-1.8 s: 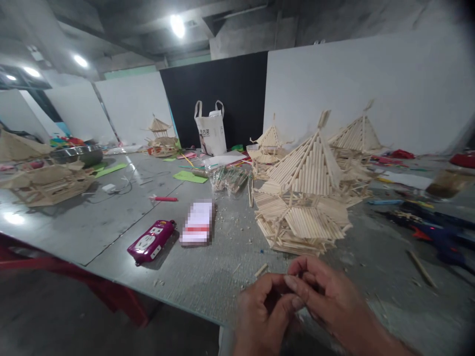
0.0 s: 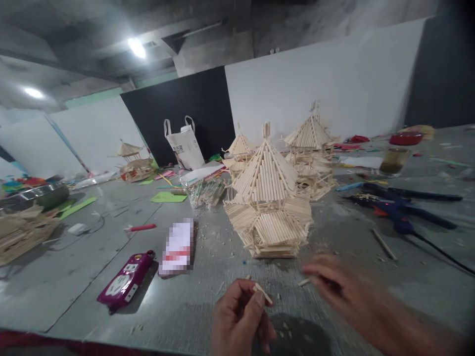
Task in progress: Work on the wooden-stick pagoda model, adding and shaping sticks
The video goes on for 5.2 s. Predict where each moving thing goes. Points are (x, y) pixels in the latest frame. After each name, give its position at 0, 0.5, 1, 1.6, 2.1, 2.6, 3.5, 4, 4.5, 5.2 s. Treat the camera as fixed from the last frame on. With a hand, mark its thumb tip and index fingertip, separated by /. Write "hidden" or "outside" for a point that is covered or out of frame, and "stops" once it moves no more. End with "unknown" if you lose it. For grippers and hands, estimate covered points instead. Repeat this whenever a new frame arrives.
short wooden stick: (263, 294) (265, 293) (266, 293) hidden hidden (353, 276) hidden hidden (288, 351) (248, 295)
short wooden stick: hidden (284, 325) (274, 292) (285, 291) (287, 301) hidden hidden hidden hidden hidden
right hand: (312, 277)/(300, 276) (275, 322)/(283, 337) (305, 288)/(290, 281) (288, 280)/(289, 290) (291, 298)/(289, 309) unknown

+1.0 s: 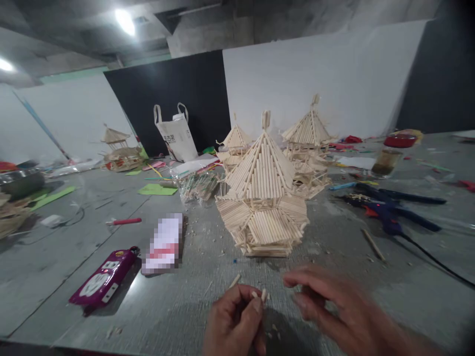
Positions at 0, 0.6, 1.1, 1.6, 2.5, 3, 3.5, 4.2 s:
short wooden stick: (255, 296) hidden hidden (343, 278) hidden hidden outside (236, 300)
short wooden stick: (263, 296) (275, 293) (276, 304) hidden hidden hidden hidden hidden
left hand: (266, 291)/(262, 309) (258, 294)/(264, 292) (269, 314)/(283, 320) (184, 320)/(189, 316) (247, 308)/(252, 307) (259, 326)/(268, 330) (262, 340)/(275, 345) (224, 295)/(230, 295)
right hand: (296, 292)/(281, 284) (278, 282)/(279, 292) (281, 301)/(278, 312) unknown

